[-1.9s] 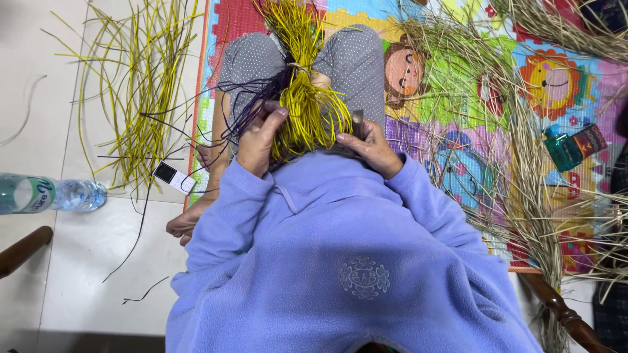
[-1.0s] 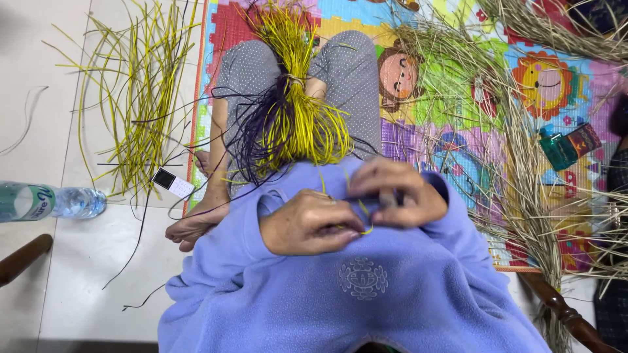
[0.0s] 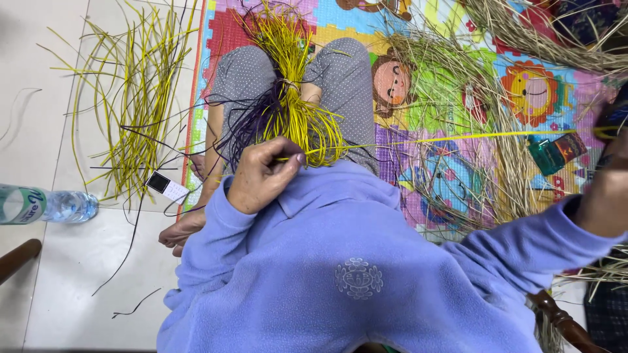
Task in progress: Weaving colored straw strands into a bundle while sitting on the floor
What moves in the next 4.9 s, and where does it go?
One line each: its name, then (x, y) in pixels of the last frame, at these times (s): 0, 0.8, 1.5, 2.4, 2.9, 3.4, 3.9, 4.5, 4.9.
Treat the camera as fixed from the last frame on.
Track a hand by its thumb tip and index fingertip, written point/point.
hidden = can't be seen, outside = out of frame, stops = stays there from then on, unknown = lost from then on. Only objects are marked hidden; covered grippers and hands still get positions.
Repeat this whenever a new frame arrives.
single yellow straw strand: (442, 139) (340, 147) (428, 72) (494, 85) (426, 82) (415, 120) (378, 144) (398, 107) (377, 125)
small flat scraping blade: hidden hidden hidden (392, 121) outside (607, 36) (377, 134) (449, 18) outside
left hand: (299, 161)/(303, 159) (333, 151)/(335, 120) (394, 108)/(401, 116) (377, 133)/(370, 146) (369, 133)/(367, 142) (383, 143)/(384, 152) (381, 150)/(377, 158) (364, 139)/(365, 150) (355, 141)/(357, 150)
right hand: (598, 126)/(602, 130) (355, 145)/(349, 146) unknown

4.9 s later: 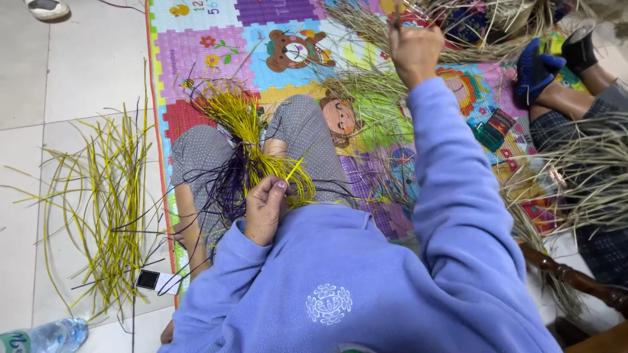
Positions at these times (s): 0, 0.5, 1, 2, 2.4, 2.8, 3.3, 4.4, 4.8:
single yellow straw strand: (295, 167) (312, 133) (293, 165) (307, 158) (329, 134) (313, 146) (310, 167) (290, 144) (278, 145)
small flat scraping blade: (396, 20) (298, 186) (293, 114) (326, 180) (300, 187) (339, 70) (340, 87) (310, 136) (299, 154)
left hand: (282, 186)/(287, 193) (280, 186)/(285, 196) (282, 184)/(284, 197) (288, 181)/(295, 189) (291, 184)/(295, 196) (291, 183)/(294, 194) (299, 189)/(305, 197) (276, 175)/(287, 183) (290, 174)/(294, 182)
right hand: (388, 28)/(400, 53) (289, 189)/(282, 177) (290, 105)/(297, 111) (316, 169)/(308, 167) (289, 185)/(300, 174) (333, 62)/(339, 69) (340, 87)/(345, 114) unknown

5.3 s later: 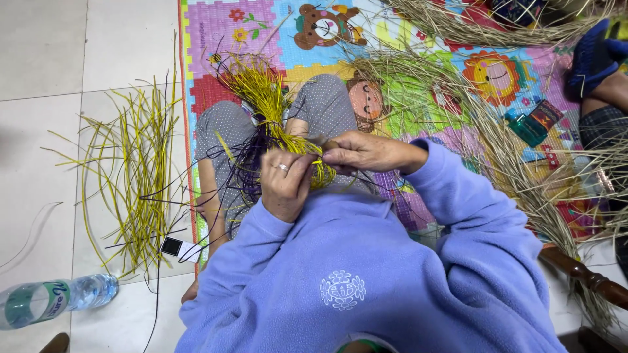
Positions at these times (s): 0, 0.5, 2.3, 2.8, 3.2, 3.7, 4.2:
single yellow straw strand: (316, 160) (363, 126) (384, 110) (395, 130) (322, 178) (319, 172) (324, 183)
small flat scraping blade: (322, 144) (457, 37) hidden hidden hidden (330, 176) (319, 157)
left hand: (313, 161)/(314, 154) (310, 166)/(309, 174) (306, 182)/(305, 187) (296, 192)/(297, 201) (300, 197)/(300, 204) (317, 182)/(320, 192) (320, 190)/(319, 200)
right hand: (329, 152)/(341, 168) (435, 53)/(424, 49) unknown

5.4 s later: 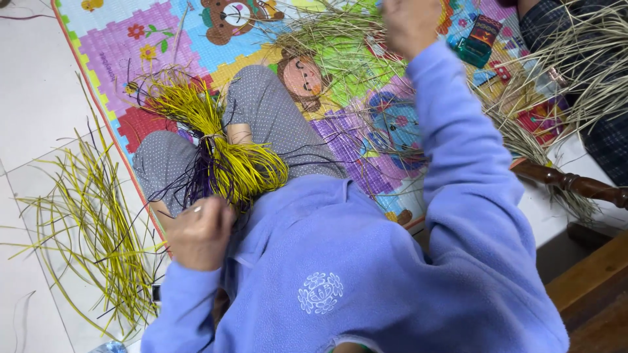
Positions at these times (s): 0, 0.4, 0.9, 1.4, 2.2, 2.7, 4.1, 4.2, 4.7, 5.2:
single yellow straw strand: (285, 147) (250, 175) (262, 179) (231, 159) (196, 223) (261, 178) (158, 198) (164, 161) (232, 141) (233, 159)
small flat scraping blade: hidden (274, 163) (258, 147) (343, 59) (272, 138) (251, 160) (353, 47) (332, 59) (269, 161) (284, 160)
left hand: (222, 199)/(219, 210) (262, 179)/(262, 177) (264, 186)/(266, 196) (123, 232)/(127, 237) (234, 184)/(234, 182) (255, 186)/(256, 201) (102, 231)/(115, 235) (162, 189)/(187, 186) (239, 182)/(262, 186) (253, 176)/(253, 167)
right hand: outside/(369, 25) (255, 155)/(275, 169) (253, 144)/(261, 144) (338, 64)/(350, 78) (268, 143)/(249, 142) (241, 163)/(254, 154) (348, 54)/(356, 59) (324, 62)/(318, 59) (255, 165)/(240, 161) (260, 170)/(265, 176)

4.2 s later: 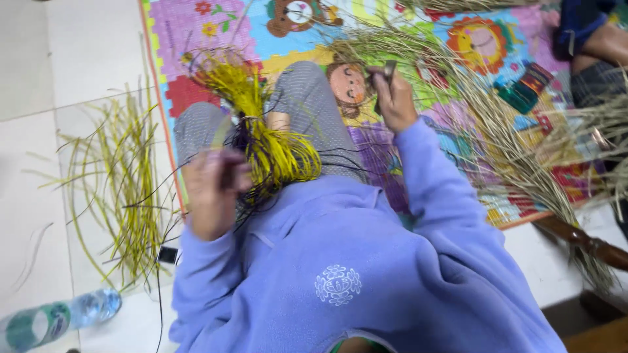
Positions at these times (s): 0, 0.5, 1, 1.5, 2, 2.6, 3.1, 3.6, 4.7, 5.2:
single yellow straw strand: (222, 132) (282, 131) (277, 148) (260, 156) (286, 165) (246, 153) (248, 151) (240, 161) (259, 180) (268, 184)
small flat scraping blade: (386, 78) (309, 156) (324, 159) (348, 175) (429, 178) (387, 157) (393, 153) (328, 168) (307, 177) (315, 182)
left hand: (214, 157)/(235, 161) (281, 169)/(300, 177) (291, 167)/(291, 160) (206, 140)/(215, 140) (160, 148)/(169, 140) (107, 156)/(115, 147) (105, 156)/(111, 148) (127, 170)/(81, 162) (250, 194)/(252, 189) (258, 188)/(261, 180)
right hand: (378, 80)/(372, 76) (295, 158)/(283, 150) (300, 163)/(303, 170) (320, 181)/(320, 183) (388, 187)/(382, 188) (357, 151)/(375, 159) (369, 152)/(375, 157) (300, 172)/(299, 176) (278, 181)/(272, 178) (280, 189)/(277, 172)

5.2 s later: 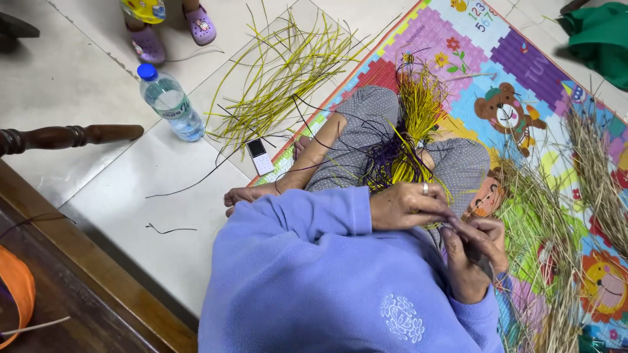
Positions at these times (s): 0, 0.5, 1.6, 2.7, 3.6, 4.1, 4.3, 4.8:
small flat scraping blade: (479, 259) (480, 259) (464, 229) stops
left hand: (442, 216)/(452, 215) (266, 56)/(266, 52) (462, 206)/(472, 192) (458, 211)/(471, 202) stops
right hand: (443, 232)/(459, 221) (449, 233)/(455, 227) (434, 216)/(440, 198) (438, 219)/(431, 214) (439, 222)/(431, 214) (439, 221)/(433, 218) (440, 221)/(432, 219) (441, 222)/(427, 216)

